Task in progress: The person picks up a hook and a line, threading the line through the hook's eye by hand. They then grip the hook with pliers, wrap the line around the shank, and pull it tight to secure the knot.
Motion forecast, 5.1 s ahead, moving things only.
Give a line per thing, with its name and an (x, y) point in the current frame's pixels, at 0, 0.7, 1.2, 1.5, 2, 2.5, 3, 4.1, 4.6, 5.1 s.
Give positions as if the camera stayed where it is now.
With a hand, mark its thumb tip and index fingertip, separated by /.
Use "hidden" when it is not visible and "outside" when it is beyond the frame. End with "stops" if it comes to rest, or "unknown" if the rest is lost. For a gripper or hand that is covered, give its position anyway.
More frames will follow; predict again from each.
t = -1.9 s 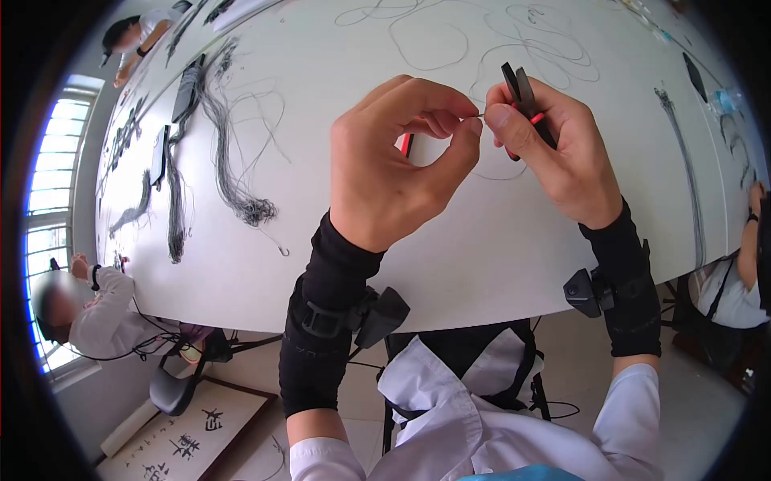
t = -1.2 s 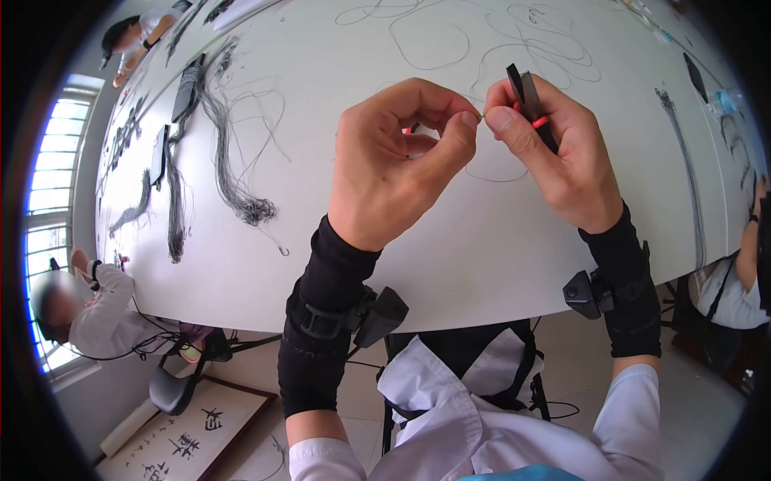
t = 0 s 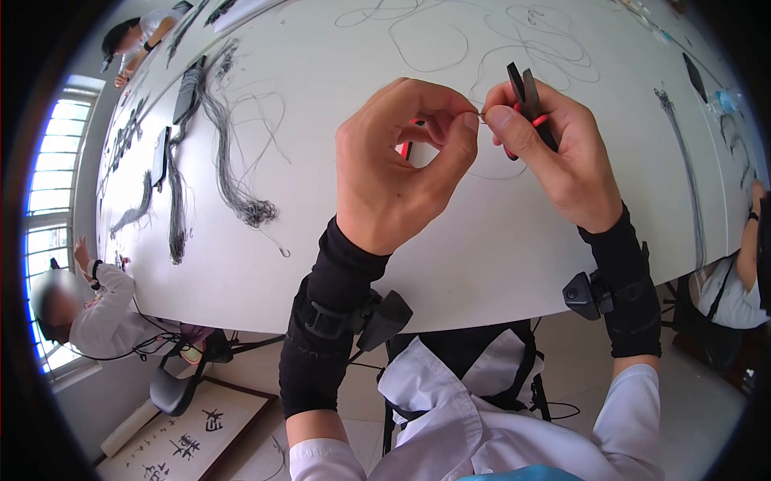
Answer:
red and black flat-nose pliers: (530, 109) (698, 153) hidden hidden (709, 155) (686, 118) (636, 107) (509, 111) (497, 109) (528, 87)
fishing hook with thin line: (482, 115) (681, 128) hidden hidden (698, 131) (671, 98) hidden hidden hidden hidden
fishing hook with thin line: (286, 253) (286, 253) (286, 253) (286, 253) (286, 253) (286, 253) (286, 253) (324, 324) (439, 139) (484, 115)
left hand: (468, 123)/(462, 112) (450, 112)/(445, 107) (525, 208)/(525, 204) (524, 233)/(528, 227) (519, 222)/(523, 217) (518, 223)/(521, 221) (479, 236)/(481, 224) (324, 341)/(327, 333) (429, 166)/(418, 149) (477, 123)/(472, 93)
right hand: (494, 114)/(490, 122) (690, 130)/(669, 135) unknown

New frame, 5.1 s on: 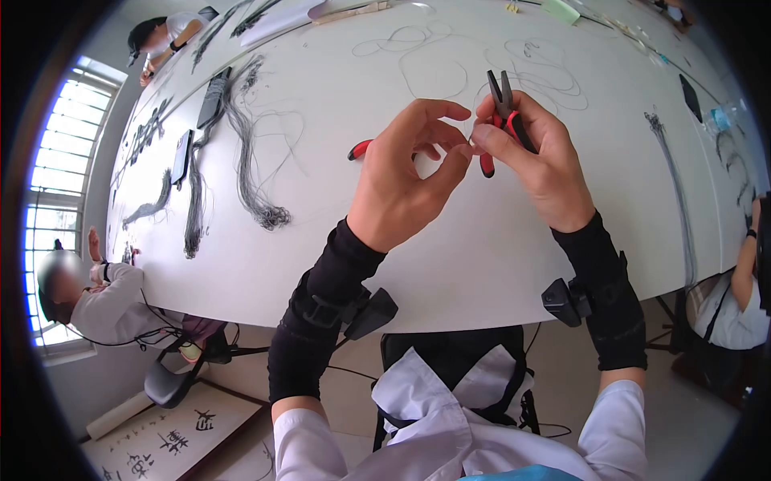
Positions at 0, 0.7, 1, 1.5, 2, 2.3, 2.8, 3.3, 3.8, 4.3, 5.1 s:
red and black flat-nose pliers: (506, 118) (498, 121) (501, 121) (493, 129) (492, 128) (494, 126) (493, 130) (757, 282) hidden (681, 116) (659, 99)
fishing hook with thin line: (471, 142) (470, 147) (469, 144) (464, 145) (462, 147) (465, 146) (461, 146) (753, 276) hidden (671, 118) hidden
left hand: (463, 149)/(461, 123) (457, 156)/(456, 154) (456, 159)/(450, 147) (445, 155)/(448, 145) (445, 159)/(447, 149) (451, 159)/(447, 149) (444, 153)/(445, 144) (462, 168)/(463, 161) (489, 216)/(501, 208) (481, 207)/(498, 198) (264, 239)/(263, 231)
right hand: (481, 127)/(480, 120) (472, 137)/(474, 122) (475, 134)/(476, 123) (473, 139)/(471, 132) (468, 145)/(470, 131) stops

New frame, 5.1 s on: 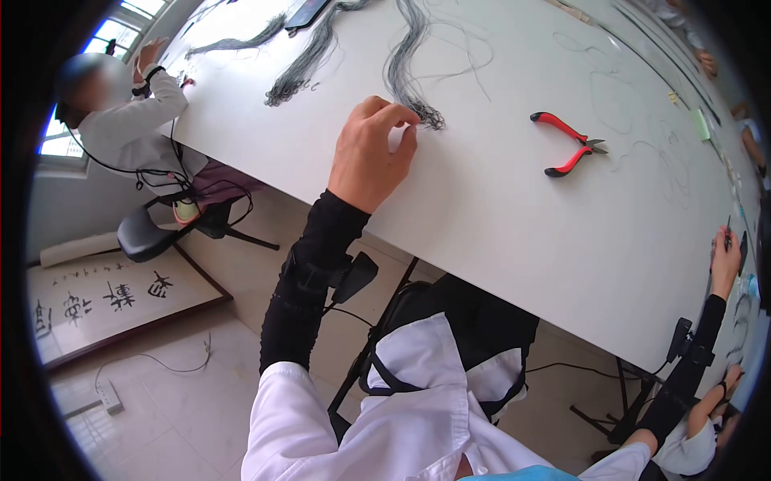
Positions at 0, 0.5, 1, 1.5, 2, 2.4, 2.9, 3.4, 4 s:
red and black flat-nose pliers: (728, 238) (701, 210) (679, 206) (659, 204) (578, 160) (477, 115) (682, 163) (694, 178) (674, 181)
fishing hook with thin line: hidden hidden (393, 90) (417, 99) (424, 104) (434, 112) (672, 129) (668, 163) (648, 171)
left hand: (409, 127)/(413, 119) (415, 127)/(412, 121) (383, 92)/(380, 88) (413, 99)/(413, 105) (419, 107)/(415, 104) (418, 113)/(413, 106) (431, 113)/(430, 105) (564, 95)/(572, 88) (629, 166)/(641, 160)
right hand: (720, 230)/(719, 229) (693, 205)/(692, 201) (668, 200)/(667, 197) (647, 196)/(646, 194) (559, 163)/(552, 154) (449, 118)/(454, 117) (694, 146)/(689, 130) (681, 174)/(678, 161) (659, 180)/(656, 170)

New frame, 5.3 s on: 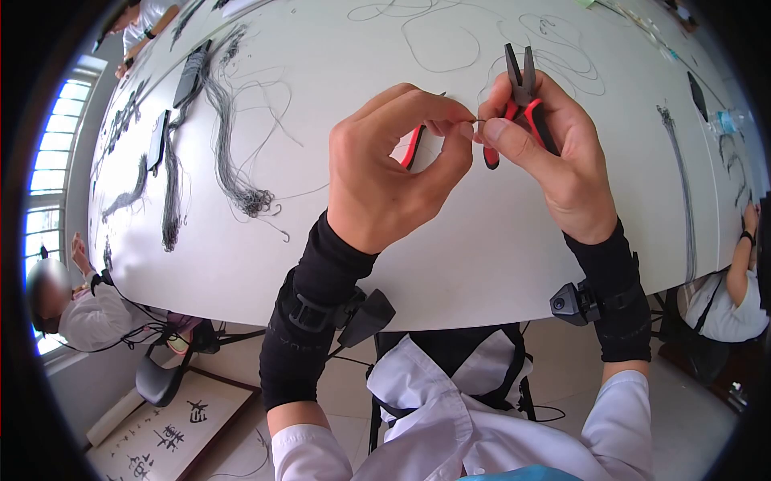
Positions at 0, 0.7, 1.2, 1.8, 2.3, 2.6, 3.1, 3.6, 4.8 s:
red and black flat-nose pliers: (522, 101) (517, 103) (522, 101) (493, 124) (493, 123) (493, 126) (496, 128) (494, 123) (492, 129)
fishing hook with thin line: (477, 120) (474, 124) (476, 120) (446, 99) (448, 100) stops
left hand: (455, 134)/(456, 121) (448, 133)/(458, 119) (452, 134)/(457, 118) (431, 115)/(427, 109) (434, 117)/(432, 108) (438, 117)/(432, 110) (442, 118)/(438, 110) (434, 115)/(430, 107) (439, 114)/(438, 103)
right hand: (494, 125)/(491, 106) (486, 129)/(487, 110) (491, 127)/(490, 105) (465, 131)/(480, 110) (467, 130)/(478, 110) (468, 130)/(477, 111) (472, 130)/(479, 116) (469, 121)/(478, 123) (468, 127)/(479, 124)

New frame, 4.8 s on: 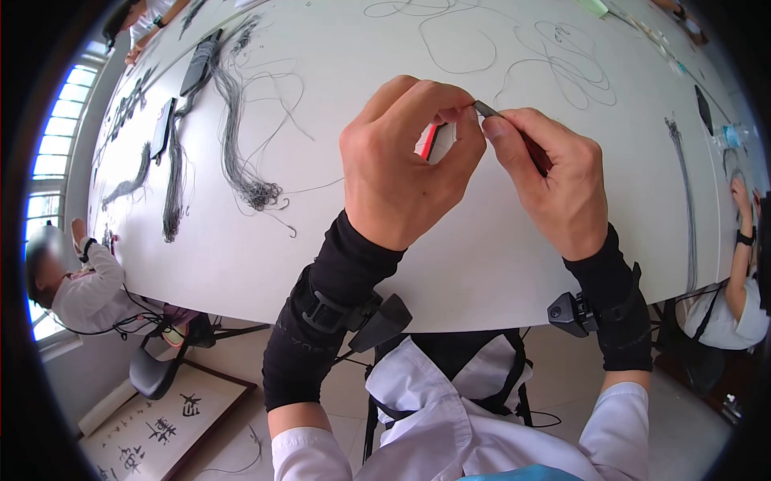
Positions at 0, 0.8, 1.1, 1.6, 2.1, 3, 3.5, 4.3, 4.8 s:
red and black flat-nose pliers: (513, 132) (508, 139) (511, 139) (514, 135) (539, 123) (541, 130) (607, 130) hidden (699, 138)
fishing hook with thin line: (475, 103) (468, 111) (471, 109) (433, 96) (492, 113) (486, 123) (561, 101) hidden (686, 135)
left hand: (462, 114)/(463, 102) (463, 126)/(452, 123) (466, 125)/(451, 126) (438, 112)/(426, 111) (475, 124)/(474, 110) (471, 133)/(469, 124) (462, 129)/(466, 119) (529, 225)/(542, 219) (504, 216)/(564, 157)
right hand: (490, 129)/(500, 126) (488, 135)/(482, 141) (494, 134)/(486, 137) (500, 129)/(505, 151) (503, 124)/(497, 129) (498, 132)/(498, 132) (577, 110)/(566, 116) unknown

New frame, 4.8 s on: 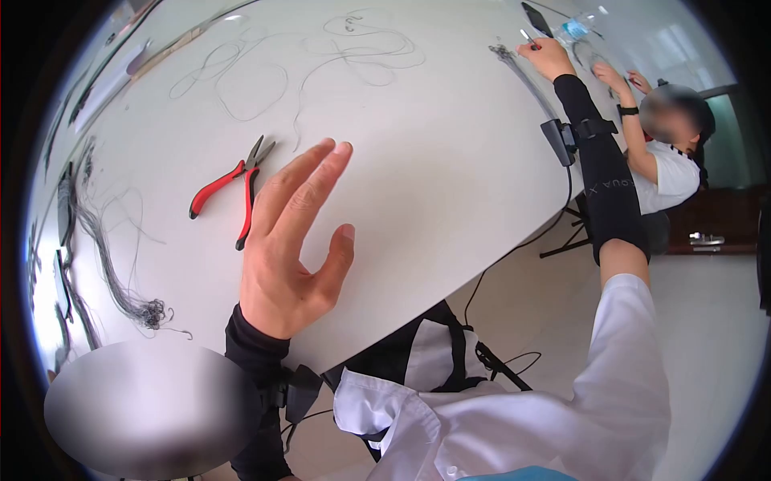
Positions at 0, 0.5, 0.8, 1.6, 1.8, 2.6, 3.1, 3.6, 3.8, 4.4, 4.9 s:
red and black flat-nose pliers: (534, 46) (531, 49) (484, 70) (344, 226) (316, 282) (288, 142) (283, 148) (279, 127) (297, 128) (294, 139) (294, 144)
fishing hook with thin line: (187, 334) (187, 334) (187, 334) (275, 365) (266, 345) (276, 150) (275, 150) (246, 138) (277, 146) (282, 157) (284, 163)
left hand: (329, 234)/(347, 152) (287, 257)/(287, 230) (162, 370)/(156, 354) (270, 384)/(266, 379) (260, 364)/(253, 364) (261, 170)/(260, 162) (255, 175)/(254, 168) (227, 164)/(237, 163) (256, 171)/(255, 168) (265, 186)/(258, 174) (266, 185)/(260, 178)
right hand: (518, 46)/(530, 52) (514, 35)/(516, 41) (469, 52)/(460, 47) (332, 249)/(324, 223) (303, 310)/(299, 283) (270, 144)/(269, 160) (271, 146)/(270, 163) (264, 130)/(269, 138) (270, 141)/(279, 154) (274, 146)/(286, 167) (273, 155)/(284, 174)

